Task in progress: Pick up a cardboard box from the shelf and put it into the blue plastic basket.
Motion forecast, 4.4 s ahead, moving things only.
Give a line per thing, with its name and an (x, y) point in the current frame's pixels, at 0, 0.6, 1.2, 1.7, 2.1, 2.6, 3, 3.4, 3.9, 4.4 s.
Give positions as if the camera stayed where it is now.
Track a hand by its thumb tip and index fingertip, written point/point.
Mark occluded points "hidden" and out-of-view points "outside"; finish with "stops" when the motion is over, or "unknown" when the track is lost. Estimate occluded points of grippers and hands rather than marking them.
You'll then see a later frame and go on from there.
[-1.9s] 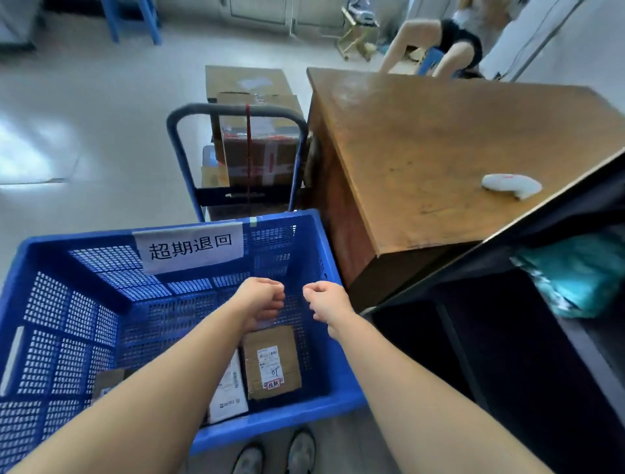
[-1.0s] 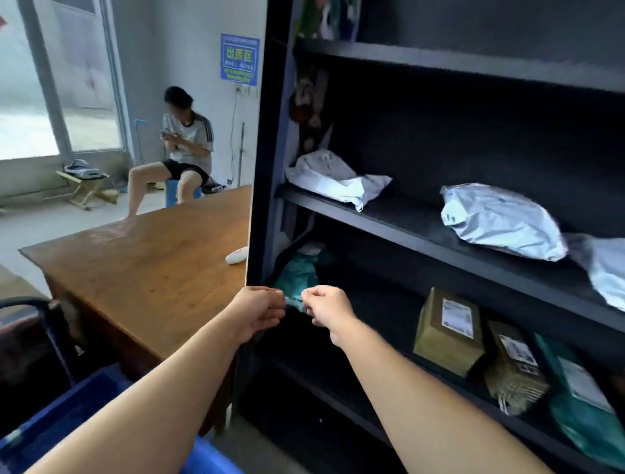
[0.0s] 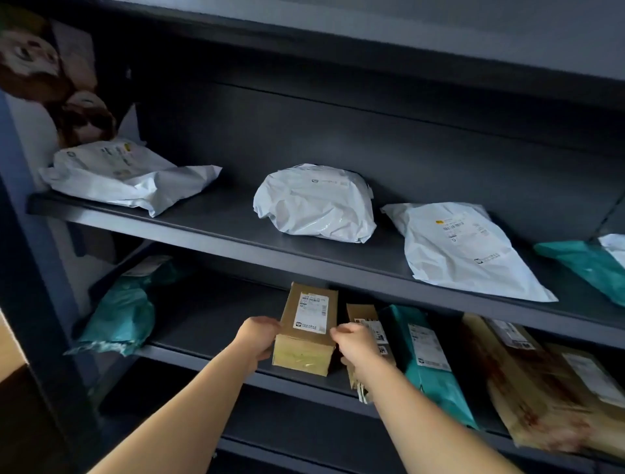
cardboard box with yellow-taped end: (307, 329) (308, 332) (308, 330) (306, 326) (300, 336) stops
small narrow cardboard box with blue-edged sticker: (371, 337) (371, 337) (371, 337) (371, 337) (371, 337) (371, 337) (369, 346) (370, 340) (372, 331) (351, 307)
left hand: (281, 328)/(285, 328) (285, 322)/(283, 327) (279, 339)/(282, 328) (275, 339)/(273, 328) (271, 338)/(272, 330) (328, 323)/(316, 295) (363, 355)/(360, 347) (356, 358)/(365, 340) (356, 349)/(369, 330) (334, 318)/(343, 299)
right hand: (331, 328)/(333, 328) (326, 329)/(337, 335) (323, 349)/(332, 342) (324, 346)/(332, 337) (320, 349)/(328, 342) (370, 331)/(366, 324) (394, 357)/(389, 351) (386, 357)/(389, 353) (389, 348)/(393, 343) (368, 313)/(372, 310)

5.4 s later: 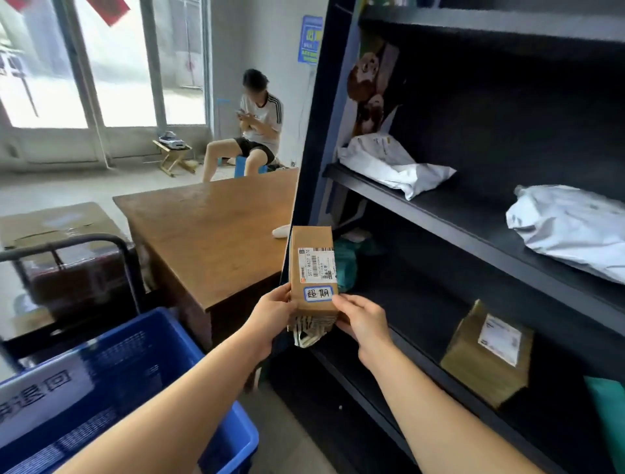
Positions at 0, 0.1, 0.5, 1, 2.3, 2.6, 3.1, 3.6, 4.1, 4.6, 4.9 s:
small narrow cardboard box with blue-edged sticker: (313, 273) (279, 274) (145, 289) (47, 331) outside outside outside outside outside outside hidden
left hand: (300, 304)/(304, 284) (268, 307)/(276, 286) (135, 331)/(144, 305) (38, 384)/(42, 359) outside outside outside outside outside outside outside
right hand: (333, 299)/(334, 297) (303, 300)/(304, 298) (183, 313)/(185, 311) (90, 352)/(92, 348) outside outside outside outside outside outside outside

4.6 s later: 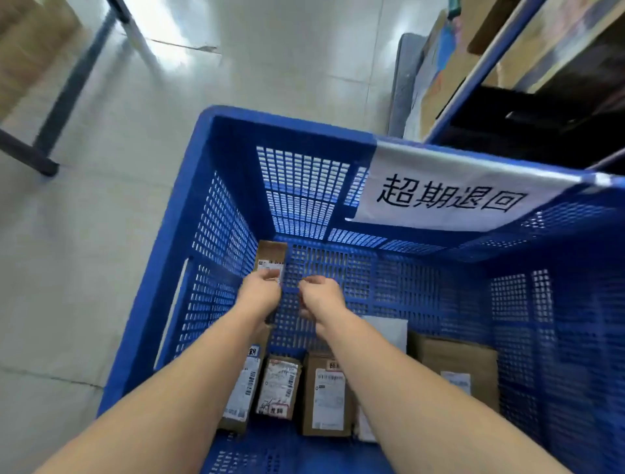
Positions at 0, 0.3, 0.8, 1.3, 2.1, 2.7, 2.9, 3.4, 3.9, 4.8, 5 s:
left hand: (281, 287)/(283, 274) (331, 252)/(330, 245) unknown
right hand: (302, 283)/(299, 280) (355, 259)/(350, 266) unknown

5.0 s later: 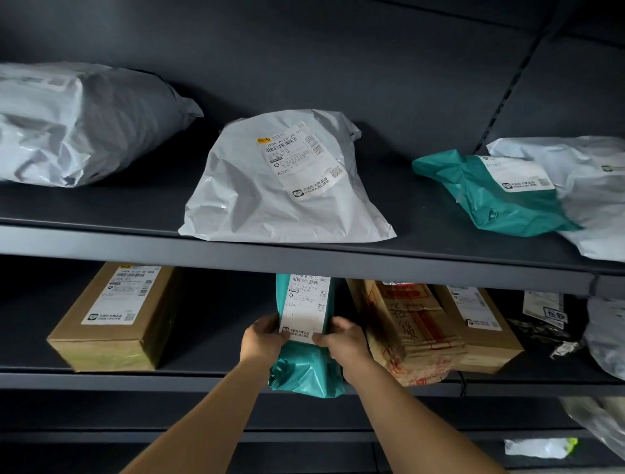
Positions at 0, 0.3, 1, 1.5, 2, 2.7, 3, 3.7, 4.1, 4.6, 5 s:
long teal mailer package: (306, 332) (305, 331) (300, 333) (292, 327) stops
long cardboard box with red print: (407, 328) (407, 328) (407, 328) (409, 332) (402, 334) (397, 348) (396, 362) (402, 422) outside outside hidden
left hand: (286, 335)/(284, 319) (285, 337)/(282, 320) (291, 321)/(284, 307) (394, 320)/(379, 310) (387, 334)/(384, 326) (376, 379)/(388, 361) (369, 406)/(378, 376) outside/(375, 454) outside outside unknown
right hand: (309, 340)/(323, 319) (311, 340)/(328, 319) (322, 328)/(322, 317) (440, 304)/(434, 289) (431, 318)/(435, 316) (428, 352)/(429, 349) (434, 379)/(437, 364) (450, 454)/(452, 425) outside outside outside

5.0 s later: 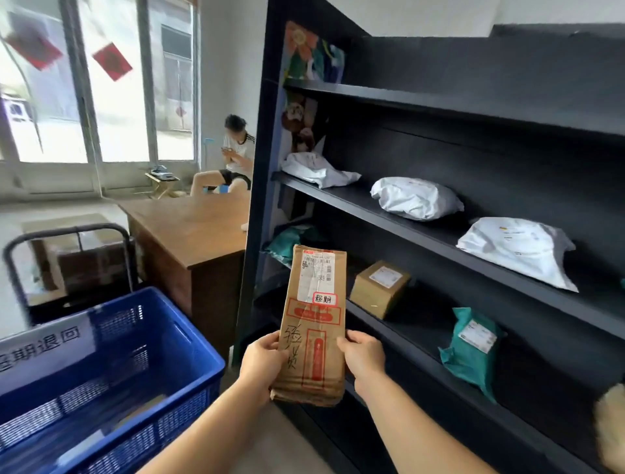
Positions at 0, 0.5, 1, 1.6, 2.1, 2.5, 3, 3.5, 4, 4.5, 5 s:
long cardboard box with red print: (312, 324) (188, 291) (93, 280) (21, 260) outside outside outside outside outside outside outside
left hand: (287, 351)/(290, 334) (172, 314)/(178, 310) (79, 307)/(86, 307) (1, 300)/(7, 299) outside outside outside outside outside outside outside
right hand: (339, 337)/(346, 330) (229, 303)/(237, 298) (143, 291)/(147, 288) (69, 276)/(70, 273) (2, 303)/(6, 300) outside outside outside (12, 456)/(14, 454) outside outside/(20, 471)

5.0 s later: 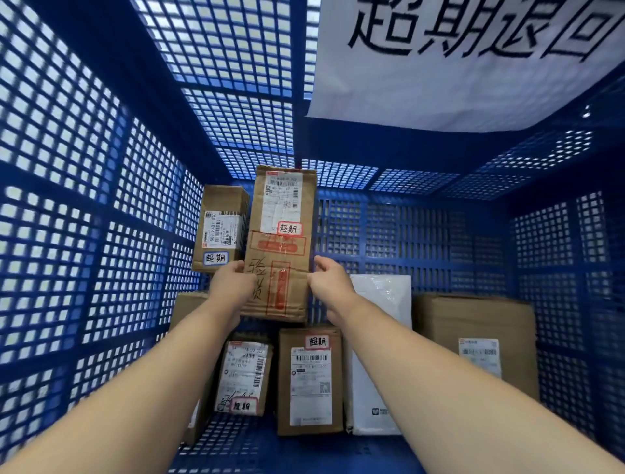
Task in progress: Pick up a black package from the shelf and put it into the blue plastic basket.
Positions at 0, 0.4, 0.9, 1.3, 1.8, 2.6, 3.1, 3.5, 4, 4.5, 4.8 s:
long cardboard box with red print: (279, 244) (316, 269) (316, 269) (316, 269) hidden hidden hidden hidden hidden hidden hidden
left hand: (253, 278)/(249, 265) (274, 266)/(272, 256) (549, 65)/(484, 85) unknown
right hand: (307, 277)/(314, 258) (328, 265)/(329, 251) outside/(610, 108) unknown

